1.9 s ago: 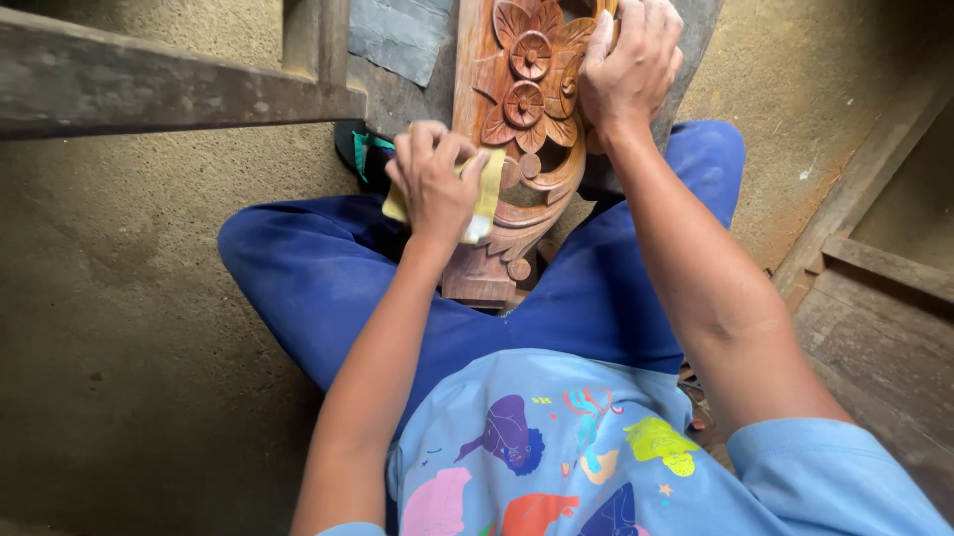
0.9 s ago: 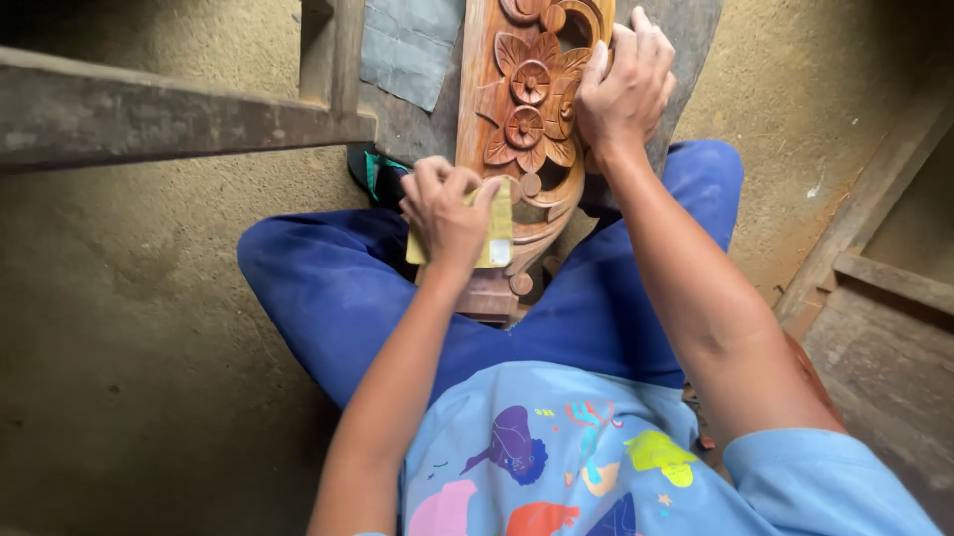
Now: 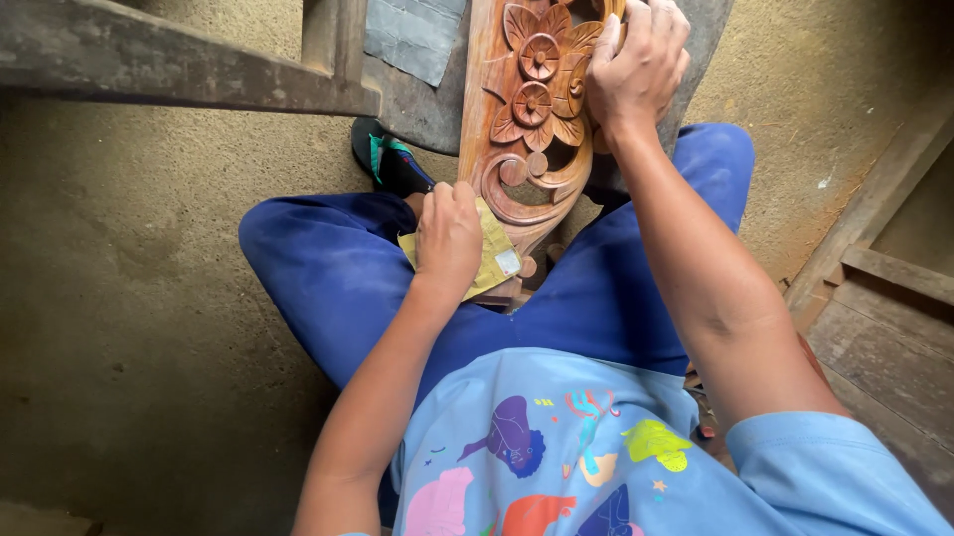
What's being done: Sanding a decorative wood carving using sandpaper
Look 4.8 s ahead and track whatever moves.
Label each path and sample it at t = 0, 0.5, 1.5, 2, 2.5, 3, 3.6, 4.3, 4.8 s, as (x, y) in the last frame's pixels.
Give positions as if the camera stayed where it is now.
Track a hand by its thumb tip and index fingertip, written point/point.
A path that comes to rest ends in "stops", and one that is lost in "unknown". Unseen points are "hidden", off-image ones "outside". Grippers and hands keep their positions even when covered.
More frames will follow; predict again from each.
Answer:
yellow-backed sandpaper sheet: (465, 250) (458, 257) (479, 248) (486, 228) (478, 224) (472, 203) (484, 194) (492, 229) (474, 213)
left hand: (466, 209)/(466, 205) (483, 218)/(473, 199) (489, 198)/(485, 189) (490, 185)/(483, 168) (496, 187)/(494, 182) (495, 160)/(490, 156) (494, 140)/(501, 139) (497, 181)/(489, 191) (460, 169)/(456, 172)
right hand: (612, 22)/(626, 5) (615, 24)/(627, 10) (616, 20)/(626, 10) (616, 21)/(627, 4) (614, 23)/(625, 9) (615, 30)/(623, 42) (616, 30)/(627, 33) (620, 26)/(634, 9) (621, 32)/(632, 27)

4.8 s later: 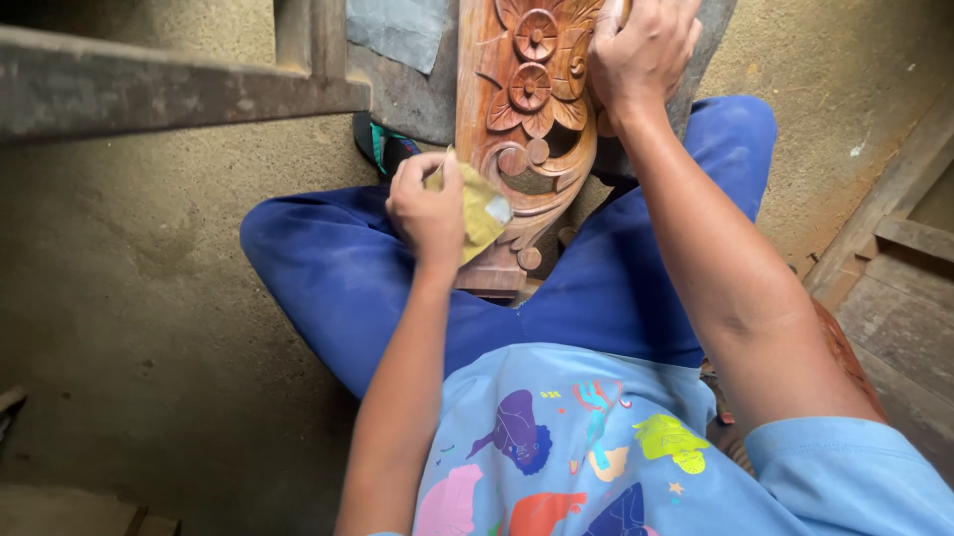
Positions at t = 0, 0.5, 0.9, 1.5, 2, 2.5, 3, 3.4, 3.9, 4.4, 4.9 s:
yellow-backed sandpaper sheet: (468, 210) (434, 187) (468, 198) (484, 249) (458, 232) (479, 244) (501, 261) (508, 197) (533, 164) (530, 152) (564, 154)
left hand: (451, 164)/(446, 167) (495, 154)/(488, 156) (469, 138)/(464, 142) (491, 198)/(480, 205) (483, 177)/(477, 184) (485, 187)/(468, 203) (471, 238)/(462, 234) (463, 205)/(458, 216) (447, 189)/(463, 190) stops
right hand: (619, 3)/outside outside (616, 4)/outside (618, 3)/(624, 3) (608, 8)/(625, 10) (609, 16)/(620, 22) (570, 85)/(600, 34) (531, 230)/(513, 208) (520, 213)/(495, 187) (512, 198)/(490, 178) (527, 195)/(531, 192)

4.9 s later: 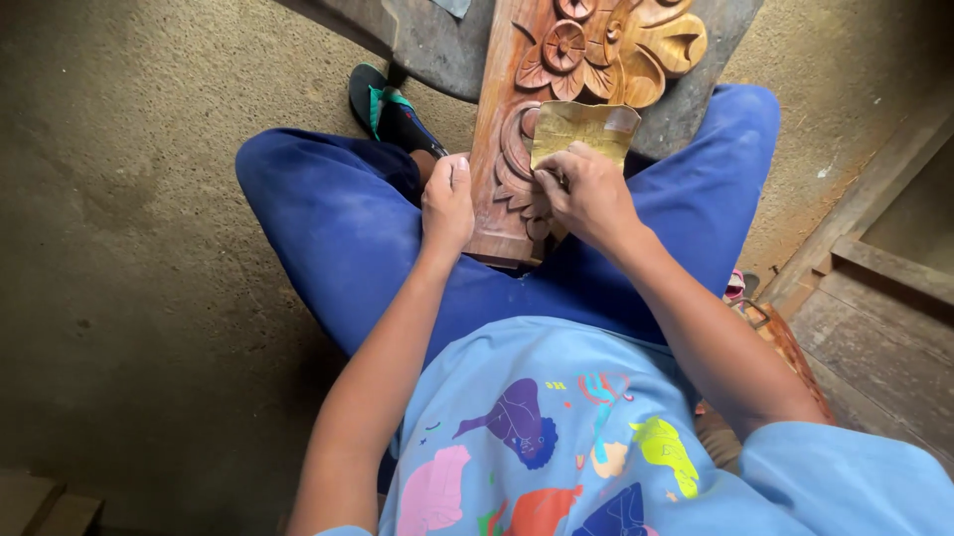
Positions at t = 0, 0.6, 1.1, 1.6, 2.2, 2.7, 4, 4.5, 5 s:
yellow-backed sandpaper sheet: (583, 140) (565, 152) (549, 65) (501, 194) (447, 111) (453, 58) (454, 58) (460, 58) (468, 62)
left hand: (461, 161)/(470, 162) (462, 167)/(473, 162) (464, 169)/(473, 164) (523, 243)/(494, 183) (485, 115)/(480, 103) (490, 65)/(482, 49) (487, 60)/(498, 46) (499, 59)/(509, 43) (490, 86)/(509, 37)
right hand: (539, 177)/(544, 174) (509, 144)/(510, 146) (516, 129)/(505, 89) (526, 251)/(503, 224) outside outside outside stops

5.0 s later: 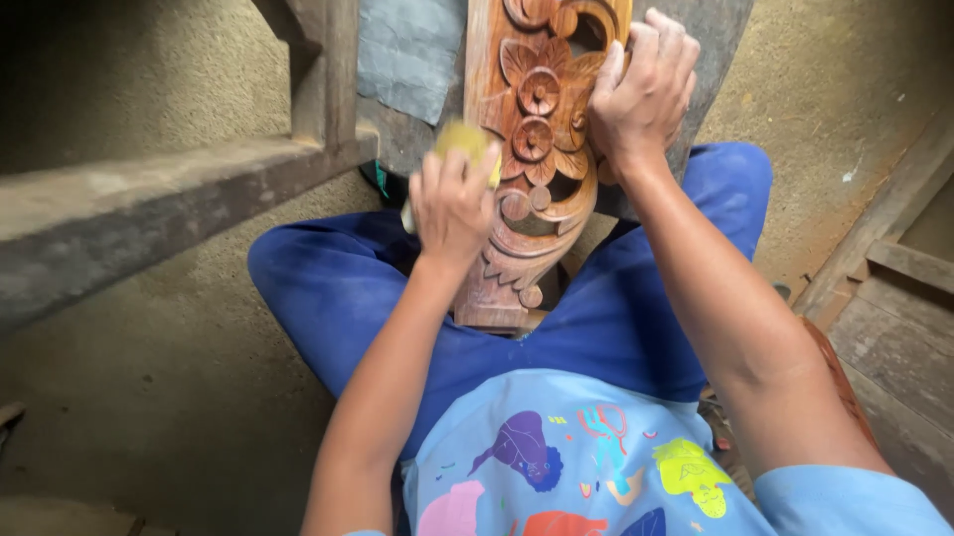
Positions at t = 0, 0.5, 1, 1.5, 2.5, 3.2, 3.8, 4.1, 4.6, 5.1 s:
yellow-backed sandpaper sheet: (456, 168) (419, 159) (430, 214) (453, 168) (435, 158) (443, 194) (455, 195) (466, 193) stops
left hand: (480, 185)/(492, 143) (431, 150)/(430, 140) (478, 212)/(479, 201) (494, 152)/(489, 150) (483, 150)/(482, 140) (488, 182)/(483, 173) (490, 213)/(503, 186) (498, 208)/(511, 177) (501, 208)/(506, 178) (499, 202)/(504, 174)

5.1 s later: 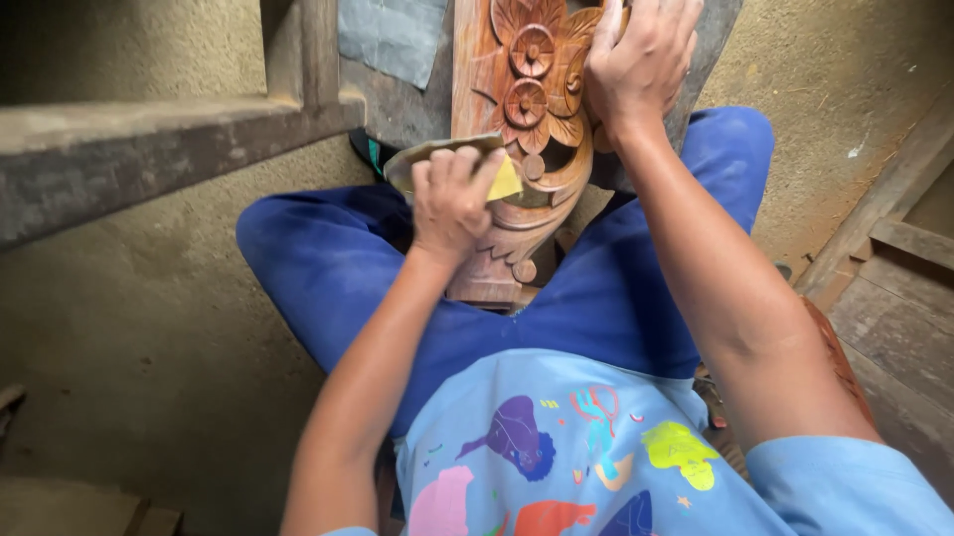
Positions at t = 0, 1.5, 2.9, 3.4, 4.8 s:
yellow-backed sandpaper sheet: (453, 168) (458, 145) (468, 134) (460, 134) (470, 146)
left hand: (490, 172)/(495, 144) (497, 142)/(499, 141) (513, 144)/(510, 145) (498, 149)/(503, 148) (513, 159)/(530, 142)

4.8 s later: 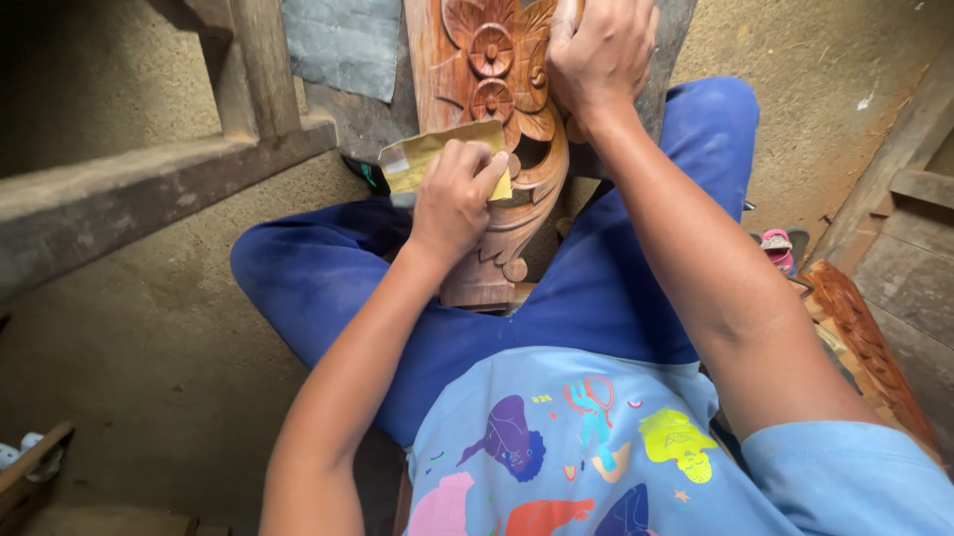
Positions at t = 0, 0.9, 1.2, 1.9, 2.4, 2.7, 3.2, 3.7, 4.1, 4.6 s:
yellow-backed sandpaper sheet: (444, 164) (441, 145) (435, 135) (402, 200) (415, 182) (399, 236) (486, 293) (450, 275) (430, 233) (443, 188)
left hand: (488, 172)/(504, 154) (485, 166)/(489, 163) (487, 120)/(493, 100) (446, 174)/(437, 177) (468, 148)/(463, 152) (428, 223)/(420, 219) (477, 275)/(467, 264) (474, 254)/(461, 250) (442, 216)/(431, 207) (456, 182)/(449, 183)
right hand: outside/(586, 5) (577, 2)/outside (578, 4)/(588, 3) (578, 10)/(590, 1) (576, 16)/(591, 17) (579, 20)/(590, 28) (477, 315)/(481, 269) (459, 332)/(454, 286) (614, 60)/(651, 42) (597, 62)/(638, 30)

